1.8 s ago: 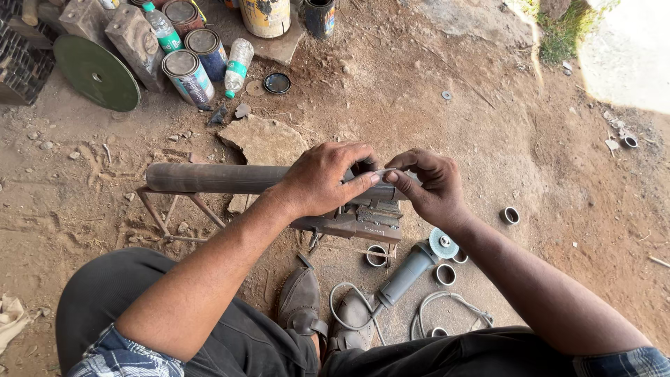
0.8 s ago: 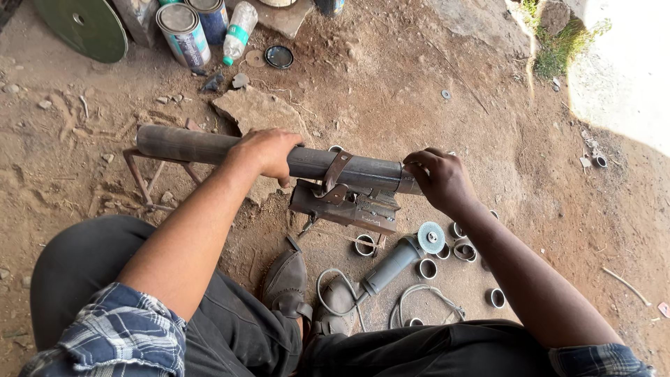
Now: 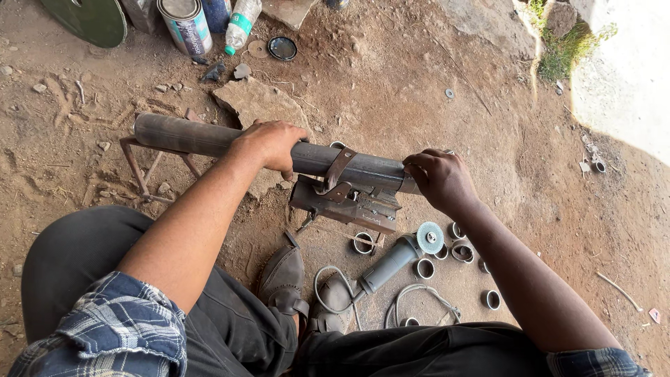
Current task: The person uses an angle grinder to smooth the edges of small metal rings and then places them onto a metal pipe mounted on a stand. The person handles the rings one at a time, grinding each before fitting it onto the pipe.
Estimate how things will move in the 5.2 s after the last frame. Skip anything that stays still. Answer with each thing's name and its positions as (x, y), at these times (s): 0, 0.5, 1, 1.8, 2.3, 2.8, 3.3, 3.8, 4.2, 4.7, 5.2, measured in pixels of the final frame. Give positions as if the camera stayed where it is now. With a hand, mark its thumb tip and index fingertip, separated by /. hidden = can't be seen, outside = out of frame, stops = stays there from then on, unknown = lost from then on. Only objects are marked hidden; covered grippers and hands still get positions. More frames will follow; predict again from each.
left hand: (286, 184)/(303, 144) (287, 184)/(304, 144) (292, 175)/(302, 146) (289, 159)/(301, 146) (289, 155)/(307, 138) (287, 177)/(297, 146) (286, 156)/(297, 149) (283, 172)/(297, 144) (286, 158)/(297, 141) (282, 169)/(294, 140) (284, 161)/(301, 137)

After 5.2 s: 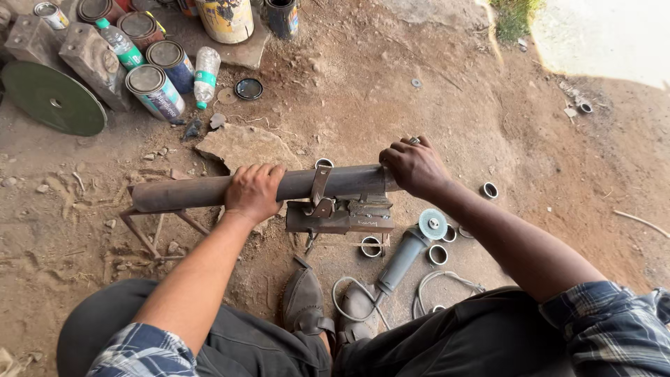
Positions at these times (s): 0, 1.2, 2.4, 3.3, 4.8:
left hand: (270, 191)/(281, 164) (276, 203)/(277, 174) (278, 200)/(281, 173) (272, 201)/(283, 167) (326, 200)/(324, 169)
right hand: (384, 163)/(386, 162) (387, 167)/(388, 166) (386, 168)/(385, 163) (386, 168)/(386, 165) (365, 194)/(366, 188)

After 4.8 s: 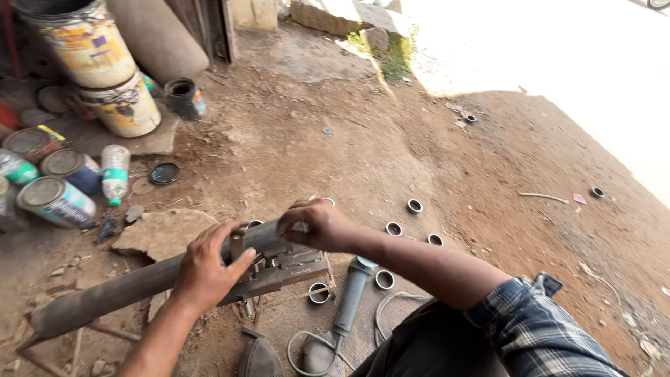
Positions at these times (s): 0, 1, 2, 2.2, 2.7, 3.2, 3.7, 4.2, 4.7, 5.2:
long grey metal pipe: (180, 270) (200, 256) (208, 254) (209, 255) (212, 256) (207, 257) (205, 256) (208, 254) (206, 257) (208, 262)
small white chalk piece: hidden (195, 218) (219, 226) (221, 226) (227, 225) (222, 226) (219, 226) (217, 226) (216, 227) (217, 234)
left hand: (250, 255)/(242, 228) (190, 222)/(195, 226) (216, 228)/(213, 232) (219, 229)/(215, 234) (221, 229)/(220, 234) (216, 228)/(215, 231) (216, 228)/(215, 225) (214, 228)/(213, 228) (212, 231)/(210, 231) (213, 233)/(212, 236)
right hand: (281, 238)/(280, 232) (303, 214)/(298, 193) (317, 223)/(310, 208) (321, 226)/(310, 211) (331, 232)/(321, 215) (313, 223)/(309, 205) (321, 233)/(316, 216) (314, 237)/(298, 204) (314, 232)/(310, 215) (307, 230)/(305, 211)

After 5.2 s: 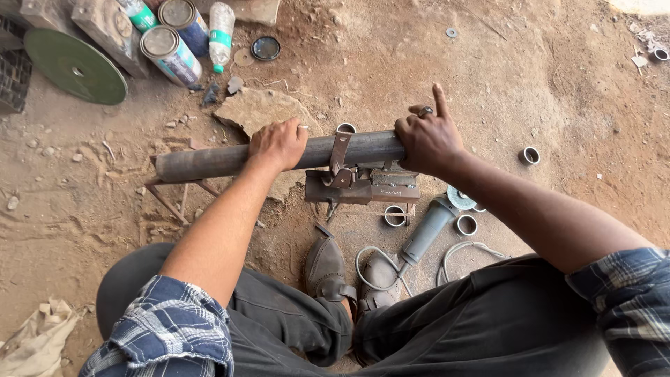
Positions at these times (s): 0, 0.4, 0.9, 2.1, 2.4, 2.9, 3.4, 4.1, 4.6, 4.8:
small white chalk piece: (304, 127) (301, 118) (297, 119) stops
left hand: (301, 126)/(298, 127) (296, 119)/(295, 117) (294, 123)/(292, 130) (295, 120)/(293, 123) (295, 120)/(290, 125) (294, 119)/(289, 113) stops
right hand: (402, 154)/(408, 131) (405, 152)/(408, 133) (411, 164)/(402, 99) (398, 165)/(394, 127) (415, 154)/(415, 83) (399, 153)/(394, 121) (396, 151)/(397, 126) (412, 167)/(396, 103) (401, 150)/(391, 118) (402, 150)/(392, 118)

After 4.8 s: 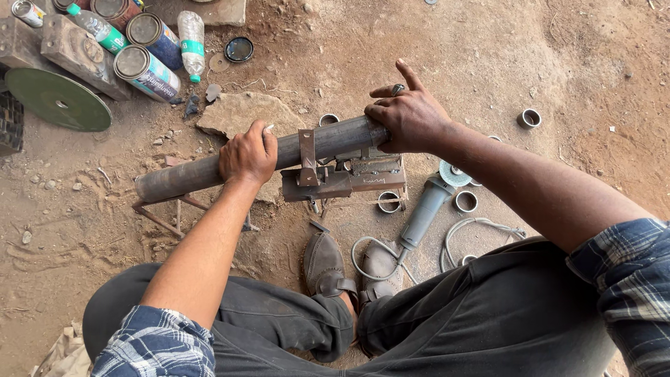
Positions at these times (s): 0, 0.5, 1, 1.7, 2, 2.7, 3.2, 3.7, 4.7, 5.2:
small white chalk piece: (269, 127) (270, 127) (270, 129) (269, 126) (308, 110) (379, 99) (397, 77) (398, 81) (366, 123) (370, 124)
left hand: (267, 130)/(264, 128) (267, 131)/(264, 133) (268, 132)/(264, 134) (268, 129)/(266, 131) (302, 114)/(304, 118) (258, 147)/(257, 105) (250, 181)/(257, 144) (257, 176)/(259, 139) (248, 163)/(258, 152) (263, 153)/(270, 137)
right hand: (384, 145)/(369, 114) (383, 145)/(370, 116) (383, 145)/(374, 121) (395, 133)/(388, 65) (373, 118)/(371, 78) (385, 93)/(381, 97) (409, 71)/(404, 73) (406, 78)/(404, 77) (375, 121)/(369, 118) (372, 124)/(371, 123)

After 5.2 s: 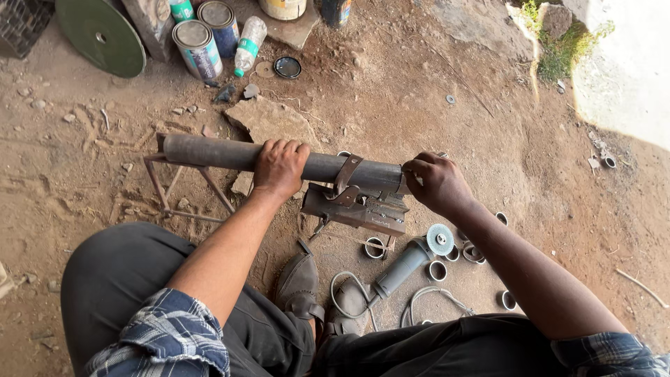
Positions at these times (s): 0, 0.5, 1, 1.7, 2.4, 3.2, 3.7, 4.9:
left hand: (289, 161)/(301, 150) (289, 164)/(302, 149) (292, 169)/(302, 147) (288, 172)/(299, 147) (286, 174)/(298, 147) (283, 173)/(298, 150) (289, 173)/(301, 147) (302, 184)/(307, 160)

